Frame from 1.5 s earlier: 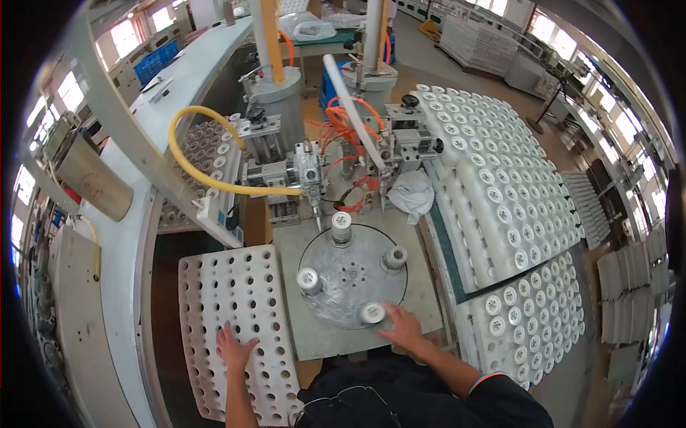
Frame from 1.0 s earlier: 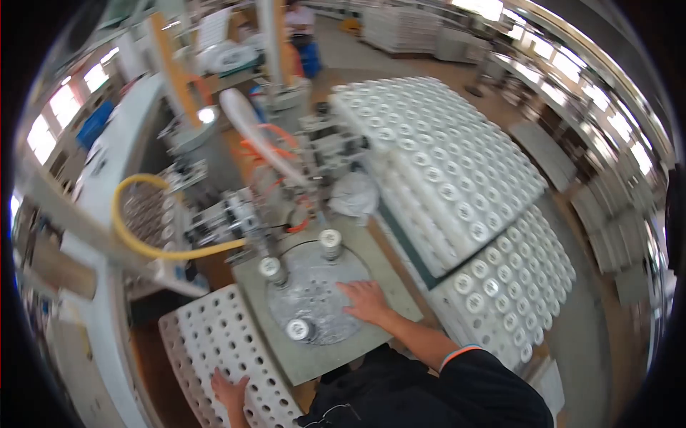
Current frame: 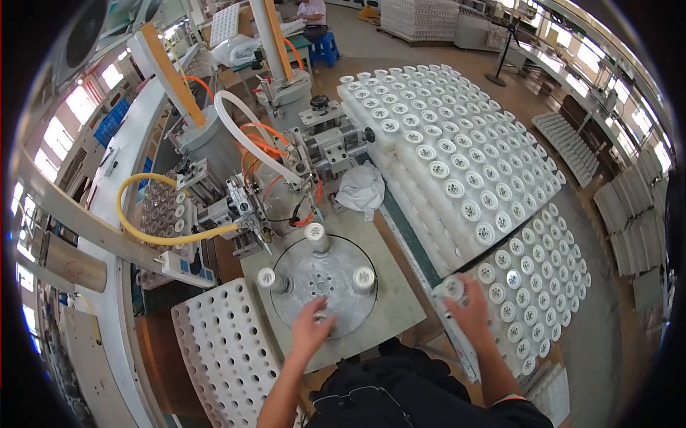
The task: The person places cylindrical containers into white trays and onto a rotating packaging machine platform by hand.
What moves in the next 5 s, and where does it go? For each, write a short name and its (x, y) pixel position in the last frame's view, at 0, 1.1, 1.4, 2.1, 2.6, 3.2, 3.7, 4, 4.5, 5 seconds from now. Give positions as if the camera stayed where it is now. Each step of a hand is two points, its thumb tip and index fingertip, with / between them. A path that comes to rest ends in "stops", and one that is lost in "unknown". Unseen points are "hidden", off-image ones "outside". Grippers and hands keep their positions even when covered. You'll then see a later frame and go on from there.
white cylindrical container: (364, 277) (330, 288) hidden hidden hidden (173, 331) stops
white cylindrical container: (314, 231) (314, 231) (351, 288) (153, 312) (161, 312) (169, 312) stops
white cylindrical container: (267, 278) (267, 278) (267, 278) (267, 278) (267, 278) (347, 296) (291, 318) hidden hidden hidden
white cylindrical container: (319, 317) (319, 317) (319, 317) (319, 317) (319, 317) (319, 317) (319, 317) (319, 317) (214, 315) (173, 314)
white cylindrical container: (452, 289) (309, 236) stops
white cylindrical container: hidden (402, 325) (378, 300) (260, 269) stops
white cylindrical container: hidden hidden hidden hidden hidden (494, 268) (363, 301) (309, 323) stops
white cylindrical container: hidden hidden hidden hidden (473, 303) (433, 309) (392, 313) (363, 314) (257, 315) (272, 308)
left hand: (335, 319)/(323, 296) (334, 289)/(329, 277) (362, 298)/(361, 274) (174, 315)/(159, 307) (190, 317)/(168, 311) (361, 307)/(364, 293) (322, 313)/(322, 302) (360, 294)/(353, 273) (225, 323)/(207, 306) (192, 322)/(184, 319)
right hand: (446, 300)/(462, 276) (402, 311)/(408, 292) (384, 286)/(385, 268) (378, 310)/(377, 292) (479, 292)/(491, 281) (476, 279)/(493, 261) (354, 315)/(362, 287) (382, 293)/(393, 272) (341, 301)/(334, 279) (402, 317)/(403, 303)

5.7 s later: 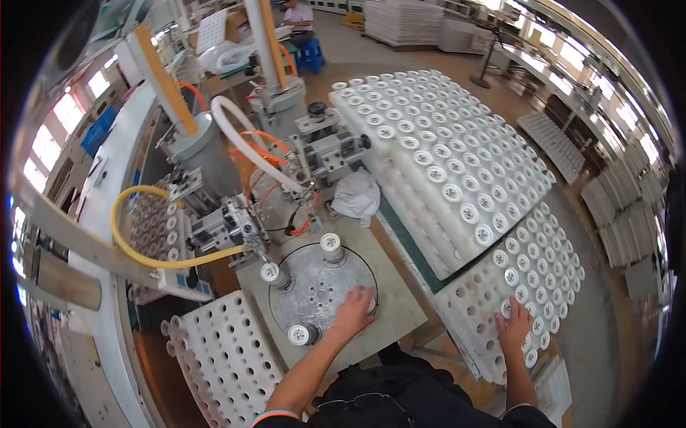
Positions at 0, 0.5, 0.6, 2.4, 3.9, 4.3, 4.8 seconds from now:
white cylindrical container: (370, 304) (332, 330) (326, 330) hidden (193, 340) stops
white cylindrical container: (299, 335) (299, 335) (299, 335) (299, 335) (369, 301) (246, 332) (201, 313)
white cylindrical container: (508, 308) (394, 301) (364, 304) (329, 243) stops
white cylindrical container: hidden hidden hidden (531, 341) (390, 317) (350, 305) (330, 241)
left hand: (370, 316)/(370, 290) (339, 331)/(337, 320) (333, 331)/(332, 319) (228, 332)/(204, 322) (368, 307)/(366, 286) (266, 339)/(248, 317) (210, 322)/(188, 305)
right hand: (498, 316)/(513, 298) (392, 315)/(399, 289) (364, 317)/(366, 292) (522, 347)/(537, 334) (388, 303)/(396, 282) (347, 308)/(337, 288) (395, 313)/(395, 299)

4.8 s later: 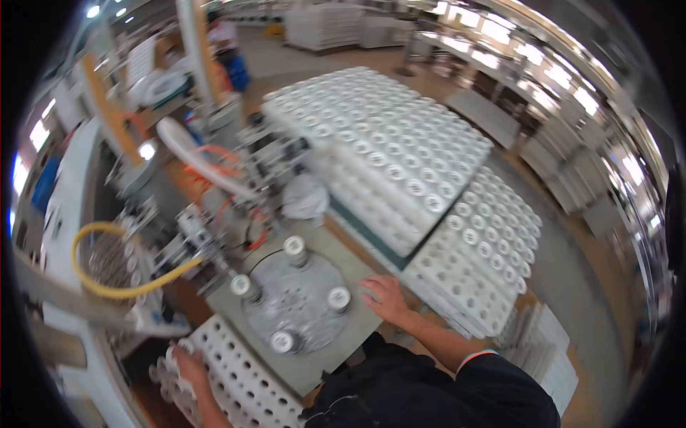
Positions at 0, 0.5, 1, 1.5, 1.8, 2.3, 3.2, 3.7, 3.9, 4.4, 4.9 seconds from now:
white cylindrical container: (294, 246) (294, 246) (345, 292) (306, 309) hidden hidden hidden (210, 356) stops
white cylindrical container: (241, 285) (241, 285) (241, 285) (241, 285) (341, 288) (203, 346) (198, 339) stops
white cylindrical container: (283, 341) (283, 341) (283, 341) (283, 341) (283, 341) (283, 341) (283, 341) (323, 316) (308, 326) hidden hidden
white cylindrical container: (339, 297) (339, 297) (339, 297) (339, 297) (339, 297) (339, 297) (339, 297) (339, 297) (339, 297) (339, 297) (233, 337)
white cylindrical container: hidden (458, 221) (442, 245) (334, 316) (242, 287) stops
white cylindrical container: hidden hidden hidden hidden (369, 296) (329, 303) (284, 342) stops
white cylindrical container: hidden hidden hidden hidden hidden hidden hidden (376, 272) (336, 297) (264, 270) (264, 270)
white cylindrical container: hidden hidden hidden hidden hidden hidden hidden hidden hidden (391, 286) (310, 308)
left hand: (196, 355)/(170, 342) (210, 363)/(180, 350) (350, 298)/(344, 277) (313, 310)/(306, 299) (345, 300)/(340, 277) (212, 350)/(190, 340) (338, 310)/(320, 282) (328, 318)/(325, 308) (311, 331)/(307, 321) (342, 288)/(324, 266) (246, 345)/(223, 330)
right hand: (372, 295)/(369, 281) (455, 236)/(465, 215) (435, 255)/(442, 234) (346, 324)/(335, 300) (361, 287)/(362, 265) (325, 308)/(308, 290) (478, 259)/(487, 242) (368, 294)/(365, 268) (341, 309)/(334, 286) (373, 283)/(373, 261) (324, 308)/(308, 290)

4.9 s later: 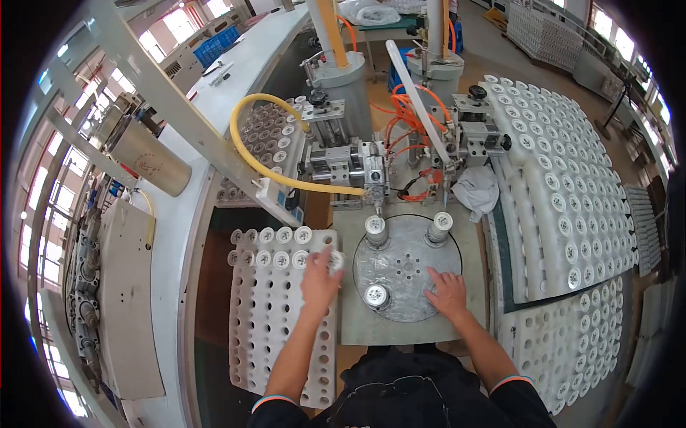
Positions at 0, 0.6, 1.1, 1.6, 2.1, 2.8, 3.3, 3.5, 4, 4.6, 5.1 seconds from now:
white cylindrical container: (336, 260) (325, 234) stops
white cylindrical container: (443, 221) (443, 221) (472, 301) (438, 314) (420, 299) hidden hidden hidden hidden (228, 300) (228, 300)
white cylindrical container: (375, 225) (375, 225) (375, 225) (375, 225) (375, 225) (262, 291) hidden hidden hidden (230, 279) (230, 279)
white cylindrical container: (376, 295) (376, 295) (376, 295) (376, 295) (376, 295) (376, 295) (376, 295) (376, 295) (445, 288) (408, 300) hidden
white cylindrical container: (434, 290) (436, 311) (436, 311) (436, 311) (436, 311) (436, 311) (436, 311) (436, 311) (436, 311) (436, 311) (467, 297)
white cylindrical container: hidden hidden (568, 390) (493, 314) (441, 220) stops
white cylindrical container: hidden hidden hidden hidden hidden (435, 291) (373, 226) stops
white cylindrical container: hidden hidden hidden hidden hidden hidden hidden hidden (588, 300) (445, 293) (378, 297)
left hand: (344, 275)/(335, 249) (334, 264)/(326, 232) (455, 309)/(465, 286) (428, 314)/(430, 303) (421, 297)/(420, 284) (273, 300)/(256, 280) (240, 293)/(220, 275) (251, 288)/(236, 274) (460, 303)/(468, 274) (415, 310)/(418, 298) (453, 299)/(458, 278)
right hand: (428, 293)/(429, 269) (554, 367)/(564, 361) (553, 394)/(574, 385) (488, 325)/(503, 305) (449, 317)/(464, 289) (428, 294)/(428, 270) (475, 323)/(482, 308) (546, 329)/(555, 321) (575, 306)/(591, 295) (439, 302)/(448, 280) (472, 300)/(487, 278)

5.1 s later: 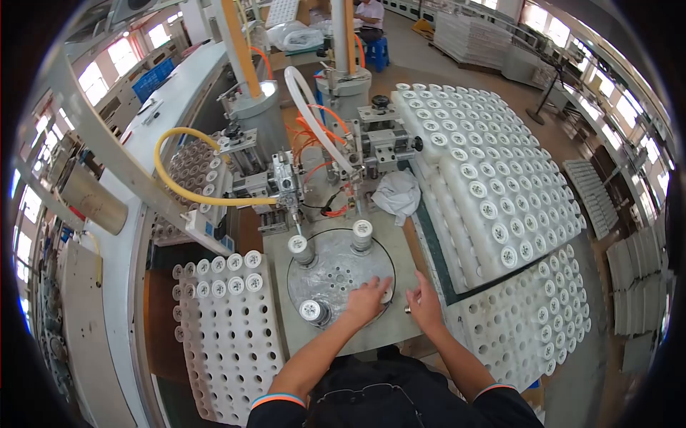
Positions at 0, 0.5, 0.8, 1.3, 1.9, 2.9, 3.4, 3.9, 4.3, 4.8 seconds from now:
white cylindrical container: (386, 294) (221, 316) (196, 313) (190, 312) (190, 312) hidden hidden hidden hidden hidden
white cylindrical container: (362, 228) (362, 228) (362, 228) (362, 228) (362, 304) hidden hidden hidden hidden (206, 334)
white cylindrical container: (298, 244) (298, 244) (298, 244) (298, 244) (298, 244) (343, 300) hidden hidden hidden (204, 311)
white cylindrical container: (311, 310) (311, 310) (311, 310) (311, 310) (311, 310) (311, 310) (311, 310) (311, 310) (385, 294) (339, 313)
white cylindrical container: (409, 310) (391, 287) (319, 231) stops
white cylindrical container: hidden hidden hidden hidden (488, 302) (300, 247) stops
white cylindrical container: hidden hidden hidden hidden hidden (376, 292) (377, 296) (309, 309) stops
white cylindrical container: hidden hidden hidden hidden hidden hidden hidden hidden (561, 348) (382, 295)
left hand: (385, 300)/(384, 280) (219, 326)/(200, 307) (203, 323)/(184, 305) (309, 324)/(305, 304) (366, 311)/(366, 301) (338, 317)/(333, 290) (215, 325)/(198, 313) unknown
right hand: (405, 298)/(416, 275) (358, 300)/(350, 279) (399, 296)/(402, 279) (542, 323)/(554, 315) (478, 307)/(493, 286) (372, 293)/(367, 273) (368, 303)/(368, 282) unknown

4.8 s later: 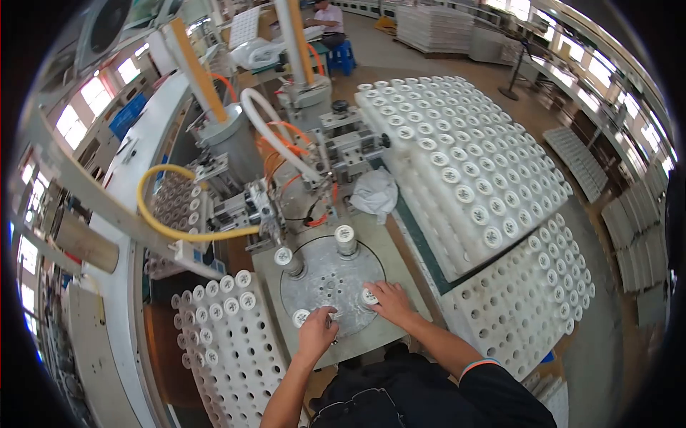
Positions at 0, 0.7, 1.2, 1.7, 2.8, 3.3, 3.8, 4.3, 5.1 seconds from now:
white cylindrical container: (331, 319) hidden hidden hidden (225, 354) stops
white cylindrical container: (344, 233) (346, 301) (222, 335) hidden (219, 332) stops
white cylindrical container: (283, 256) (283, 256) (283, 256) (283, 256) (328, 316) hidden hidden hidden (242, 349)
white cylindrical container: (302, 318) (302, 318) (302, 318) (302, 318) (302, 318) (371, 293) (238, 332) (238, 330) (236, 326)
white cylindrical container: (371, 295) (349, 238) (349, 238) (349, 238) (349, 238) (349, 238) (349, 238) (349, 238) (349, 325)
white cylindrical container: hidden hidden (373, 295) (289, 251) stops
white cylindrical container: hidden hidden hidden hidden (364, 299) (297, 314) stops
white cylindrical container: hidden hidden hidden (538, 244) hidden (381, 289) (357, 300) (309, 321) (309, 321)
left hand: (335, 324)/(334, 312) (343, 316)/(339, 293) (228, 343)/(212, 331) (274, 334)/(246, 316) (334, 318)/(332, 305) (365, 308)/(361, 283) (246, 340)/(226, 325) (287, 333)/(257, 318) (351, 327)/(350, 318)
right hand: (369, 306)/(368, 283) (361, 289)/(354, 269) (355, 302)/(350, 281) (534, 253)/(544, 242) (369, 315)/(364, 288) (375, 282)/(374, 258) (352, 303)/(344, 281) (550, 282)/(562, 273) (406, 296)/(412, 273)

